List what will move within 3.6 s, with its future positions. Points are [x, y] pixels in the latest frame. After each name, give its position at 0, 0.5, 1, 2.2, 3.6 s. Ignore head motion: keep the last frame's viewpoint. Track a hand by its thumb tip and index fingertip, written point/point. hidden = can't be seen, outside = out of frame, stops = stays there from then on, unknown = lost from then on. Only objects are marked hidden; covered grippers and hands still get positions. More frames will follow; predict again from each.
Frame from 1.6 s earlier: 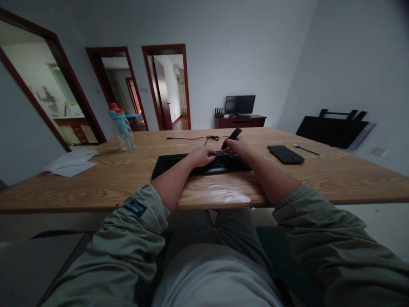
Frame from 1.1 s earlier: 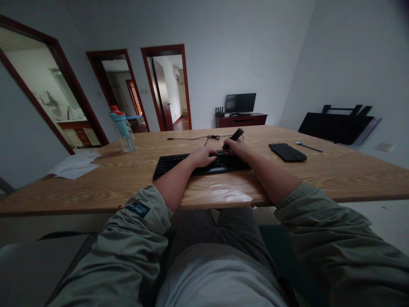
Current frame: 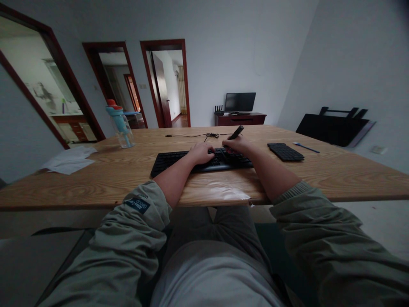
black stick-shaped screwdriver: [234, 135] [233, 135] [228, 133] [223, 133] [218, 133]
right hand: [223, 145]/[227, 146] [223, 146]/[226, 147] [220, 145]/[223, 146] [218, 146]/[219, 147] [214, 148]/[216, 145]

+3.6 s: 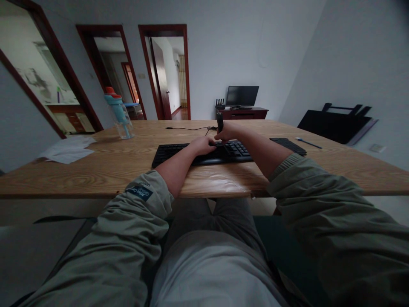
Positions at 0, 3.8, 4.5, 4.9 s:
black stick-shaped screwdriver: [220, 125] [234, 125] [231, 124] [232, 122]
left hand: [215, 148]/[216, 148] [214, 137]/[214, 134] [213, 135]/[214, 130] [213, 135]/[213, 133]
right hand: [215, 141]/[218, 138] [232, 111]/[224, 122] [225, 114]/[218, 124] [224, 113]/[218, 124]

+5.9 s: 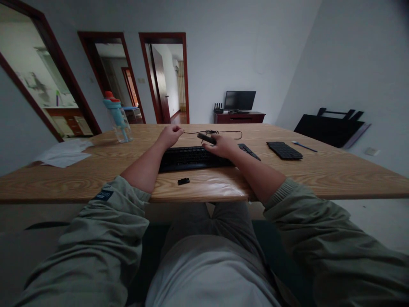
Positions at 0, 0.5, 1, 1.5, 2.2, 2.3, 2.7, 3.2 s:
black stick-shaped screwdriver: [207, 139] [203, 143] [195, 137] [195, 140] stops
left hand: [185, 130]/[184, 134] [196, 143]/[197, 141] [188, 134]/[189, 134] [191, 141]/[190, 139] [191, 147]/[191, 143] [191, 147]/[191, 143] [194, 147]/[195, 143] [194, 145]/[194, 140]
right hand: [204, 145]/[211, 142] [204, 152]/[208, 145] [213, 145]/[209, 141] [213, 145]/[210, 142] [211, 146]/[207, 143] [210, 146]/[207, 143] [206, 146]/[203, 143] [209, 144]/[209, 145]

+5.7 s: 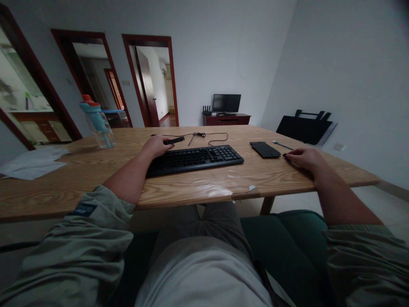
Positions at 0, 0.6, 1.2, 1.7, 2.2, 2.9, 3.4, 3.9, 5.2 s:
black stick-shaped screwdriver: [173, 141] [173, 140] [173, 140] [174, 141] [174, 141] [174, 141] [174, 142] [184, 140] [202, 130]
left hand: [174, 145]/[173, 141] [175, 145]/[173, 142] [174, 146]/[174, 142] [174, 146]/[174, 142] [174, 147]/[174, 143] [174, 146]/[173, 144] [174, 147]/[173, 144] [186, 142]/[184, 137] [197, 148]/[197, 143]
right hand: [286, 156]/[289, 157] [284, 156]/[289, 159] [284, 158]/[286, 158] [273, 161]/[273, 160] [272, 162]/[270, 160] [271, 161]/[269, 160] [271, 159]/[270, 158] [216, 144]/[210, 137] [200, 136]/[201, 131]

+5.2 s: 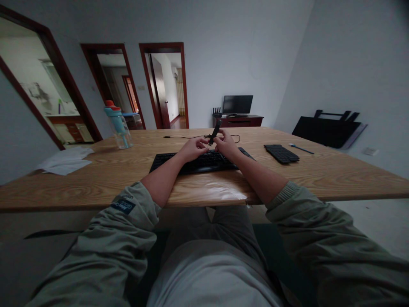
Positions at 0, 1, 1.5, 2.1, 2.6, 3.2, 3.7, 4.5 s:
black stick-shaped screwdriver: [215, 132] [213, 133] [215, 132] [215, 132] [215, 133] [207, 131] stops
left hand: [210, 150]/[209, 145] [211, 149]/[209, 145] [210, 149]/[208, 144] [209, 149]/[208, 145] [208, 149]/[209, 145] [207, 143]/[205, 131] stops
right hand: [212, 138]/[213, 132] [213, 137]/[214, 133] [214, 137]/[216, 132] [214, 138]/[217, 132] [213, 138]/[216, 133] [207, 140]/[208, 132] [208, 145]/[204, 127] [211, 147]/[207, 130]

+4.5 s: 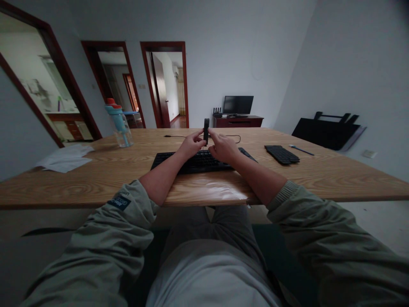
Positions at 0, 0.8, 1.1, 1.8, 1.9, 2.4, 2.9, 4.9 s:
black stick-shaped screwdriver: [206, 131] [212, 135] [213, 136] [207, 129] [208, 129] [216, 136] hidden [215, 131]
left hand: [206, 142]/[206, 129] [209, 147]/[210, 147] [208, 148]/[209, 148] [209, 142]/[208, 140] [208, 142]/[209, 140] [211, 146]/[211, 140] [205, 151]/[207, 151] [201, 152]/[202, 152]
right hand: [211, 146]/[208, 129] [214, 137]/[213, 132] [214, 140]/[213, 136] [210, 147]/[205, 148] [209, 148]/[205, 148] [209, 141]/[206, 144] unknown

